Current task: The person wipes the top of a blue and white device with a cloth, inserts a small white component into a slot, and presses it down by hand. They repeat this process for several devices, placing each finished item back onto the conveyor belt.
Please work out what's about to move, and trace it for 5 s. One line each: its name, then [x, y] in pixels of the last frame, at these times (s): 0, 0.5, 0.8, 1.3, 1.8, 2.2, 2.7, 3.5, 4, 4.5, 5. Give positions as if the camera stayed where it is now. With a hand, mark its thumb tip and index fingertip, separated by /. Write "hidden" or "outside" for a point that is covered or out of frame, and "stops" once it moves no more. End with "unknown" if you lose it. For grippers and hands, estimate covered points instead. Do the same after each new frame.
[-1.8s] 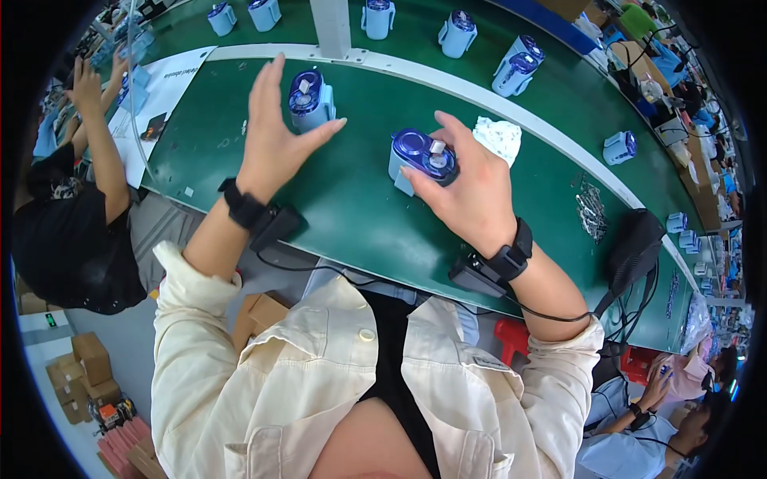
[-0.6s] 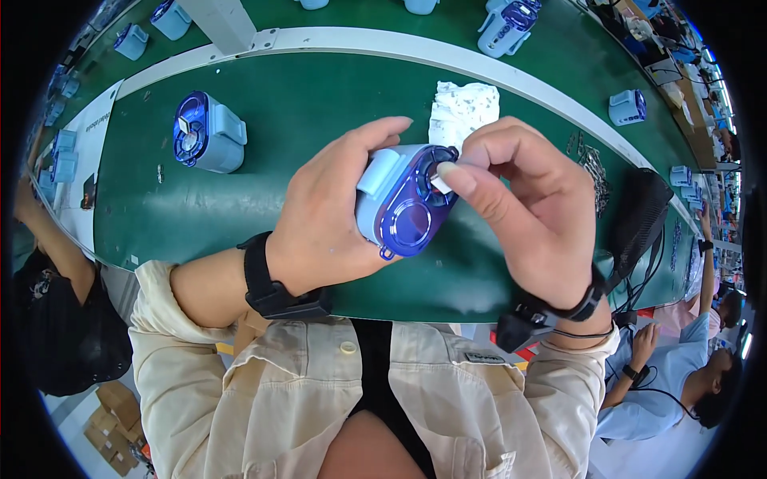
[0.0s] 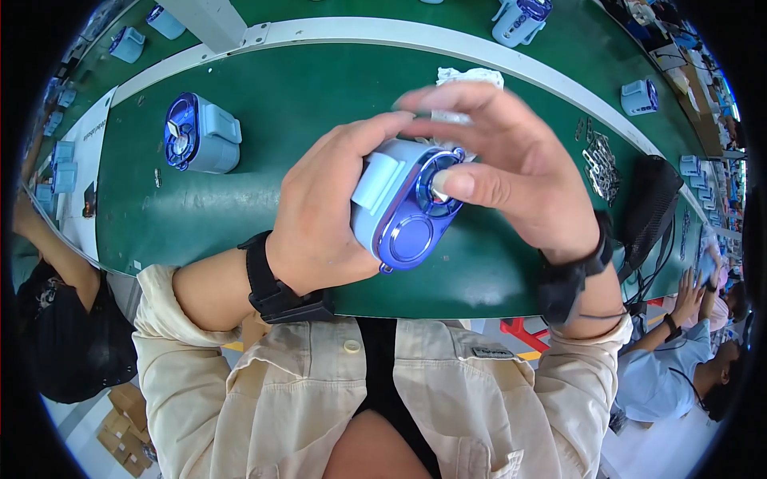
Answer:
light blue device with dark blue top: [405, 204] [405, 212] [408, 214] [394, 199] [398, 187] [383, 153] outside outside stops
light blue device with dark blue top: outside outside outside outside outside outside outside [473, 72] [392, 189] [396, 184] [392, 167]
left hand: [417, 214]/[408, 115] [420, 218]/[412, 123] [421, 217]/[411, 136] [408, 211]/[393, 124] [419, 211]/[397, 130] [404, 179]/[363, 96] [399, 143]/[331, 68] [411, 178]/[350, 59] [419, 237]/[409, 116] [422, 227]/[402, 112] [417, 208]/[386, 105]
right hand: [442, 176]/[431, 123] [441, 190]/[399, 150] [451, 185]/[408, 153] [448, 156]/[387, 129] [428, 170]/[388, 133] [354, 211]/[378, 82] outside [506, 104]/outside [485, 229]/[470, 140] [461, 176]/[456, 143] [460, 151]/[457, 125]

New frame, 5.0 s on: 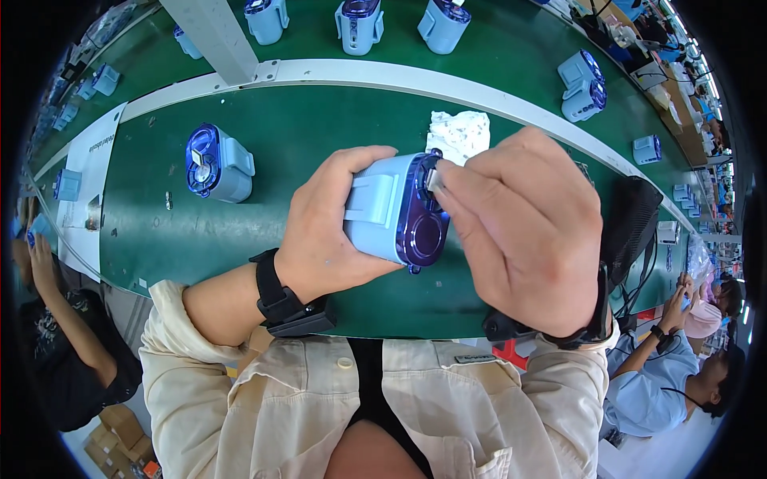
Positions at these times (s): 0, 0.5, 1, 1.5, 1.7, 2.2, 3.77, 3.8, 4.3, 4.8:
light blue device with dark blue top: [398, 210] [386, 202] [386, 197] [385, 198] [382, 204] [391, 199] [395, 194] [396, 191] [573, 68] [576, 76]
left hand: [415, 243]/[391, 152] [413, 240]/[379, 146] [408, 238]/[378, 147] [415, 237]/[378, 143] [415, 239]/[373, 142] [411, 240]/[382, 150] [412, 243]/[387, 147] [413, 240]/[382, 140] [410, 220]/[358, 108] [399, 213]/[362, 114]
right hand: [455, 197]/[454, 177] [445, 180]/[433, 141] [444, 186]/[423, 150] [433, 196]/[419, 157] [430, 197]/[424, 161] [425, 146]/[389, 126] [414, 195]/[356, 136] [404, 203]/[359, 129] [556, 77]/[581, 38] [539, 57]/[568, 26]

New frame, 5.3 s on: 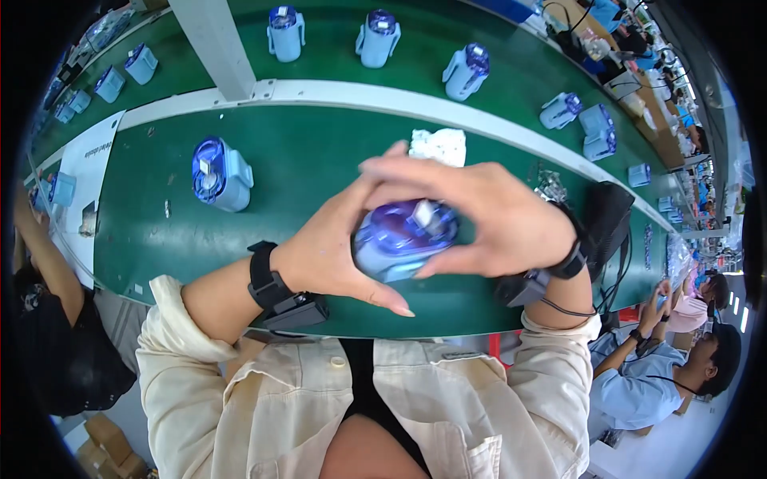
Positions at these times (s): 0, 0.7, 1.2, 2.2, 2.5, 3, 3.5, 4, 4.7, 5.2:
light blue device with dark blue top: [404, 237] [375, 203] [363, 195] [361, 186] [357, 183] [358, 182] [357, 180] [355, 182] [356, 187] [377, 191]
left hand: [402, 270]/[390, 149] [396, 248]/[380, 154] [382, 216]/[358, 138] [371, 202]/[357, 137] [371, 196]/[354, 130] [369, 200]/[357, 136] [369, 194]/[357, 132] [365, 199]/[357, 135] [391, 220]/[356, 143] [384, 238]/[379, 161]
right hand: [434, 253]/[393, 142] [412, 206]/[405, 186] [400, 185]/[393, 163] [406, 189]/[392, 158] [403, 183]/[391, 153] [406, 182]/[392, 156] [407, 182]/[395, 153] [401, 184]/[383, 156] [404, 178]/[381, 134] [405, 205]/[369, 161]

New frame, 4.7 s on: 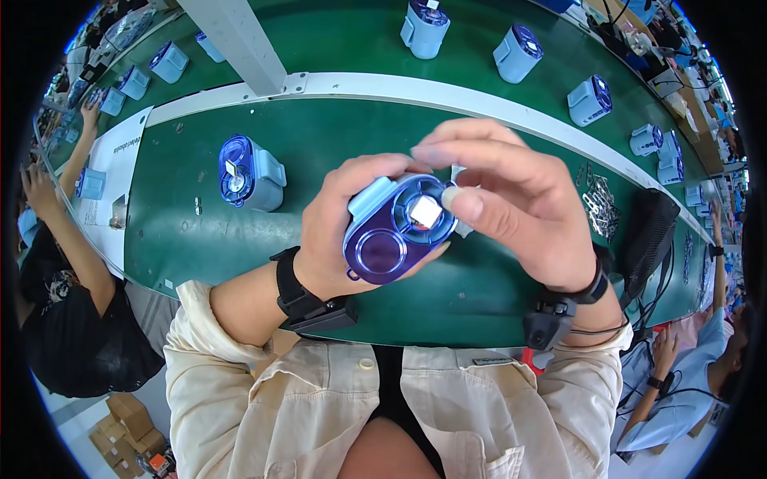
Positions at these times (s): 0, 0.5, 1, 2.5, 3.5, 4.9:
light blue device with dark blue top: [398, 228] [421, 233] [422, 239] [431, 262] [397, 212] [405, 222]
left hand: [437, 243]/[401, 159] [429, 256]/[428, 179] [431, 255]/[432, 178] [436, 284]/[446, 211] [409, 209]/[381, 147] [419, 223]/[382, 158]
right hand: [455, 206]/[431, 151] [455, 236]/[416, 181] [490, 238]/[478, 210] [483, 269]/[458, 213] [430, 215]/[446, 197] [431, 161]/[366, 150]

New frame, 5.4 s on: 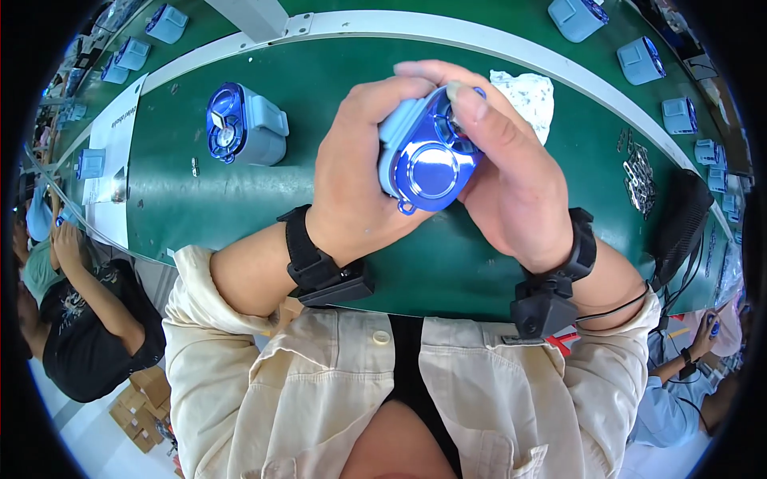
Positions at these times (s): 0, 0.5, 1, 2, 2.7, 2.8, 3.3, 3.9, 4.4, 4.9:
light blue device with dark blue top: [429, 150] [444, 159] [477, 22] outside stops
light blue device with dark blue top: [578, 17] [578, 17] [578, 17] [478, 226] [450, 181] [447, 175] [435, 165] [434, 155] [434, 151] [421, 143]
left hand: [458, 173]/[422, 90] [452, 184]/[419, 99] [463, 175]/[404, 68] [472, 266]/[474, 86] [466, 233]/[450, 83] [466, 216]/[438, 75] [455, 174]/[423, 69] [456, 192]/[422, 72] [452, 179]/[420, 71] [451, 173]/[401, 64]
right hand: [478, 89]/[405, 70] [464, 120]/[407, 80] outside [513, 244]/[480, 93] [511, 184]/[506, 159] [503, 168]/[501, 144] [503, 165]/[499, 130] [491, 125]/[469, 81] [480, 129]/[483, 114] [473, 129]/[470, 113]

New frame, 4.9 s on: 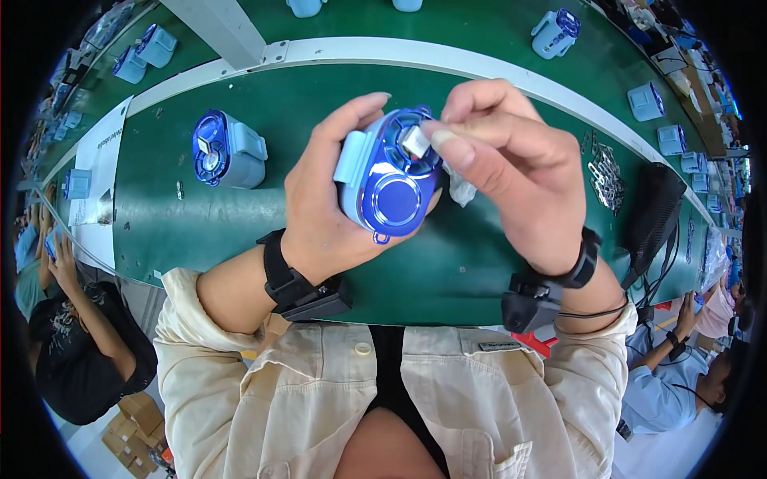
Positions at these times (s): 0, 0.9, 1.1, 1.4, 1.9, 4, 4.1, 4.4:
light blue device with dark blue top: [388, 174] [404, 188] [405, 183] [413, 188] [417, 179] [581, 29] stops
light blue device with dark blue top: [407, 4] [407, 4] [407, 4] [407, 4] [407, 4] [432, 232] [432, 228] [405, 191]
left hand: [421, 196]/[370, 93] [419, 205]/[385, 102] [418, 199]/[385, 99] [421, 208]/[382, 117] [429, 206]/[383, 116] [440, 275]/[448, 110] [440, 272]/[447, 112] [421, 202]/[380, 82]
right hand: [439, 157]/[435, 141] [435, 163]/[439, 154] [428, 155]/[415, 112] [453, 144]/[392, 111] [455, 123]/[389, 117] [490, 226]/[479, 198] [487, 223]/[478, 201] [460, 178]/[468, 169]

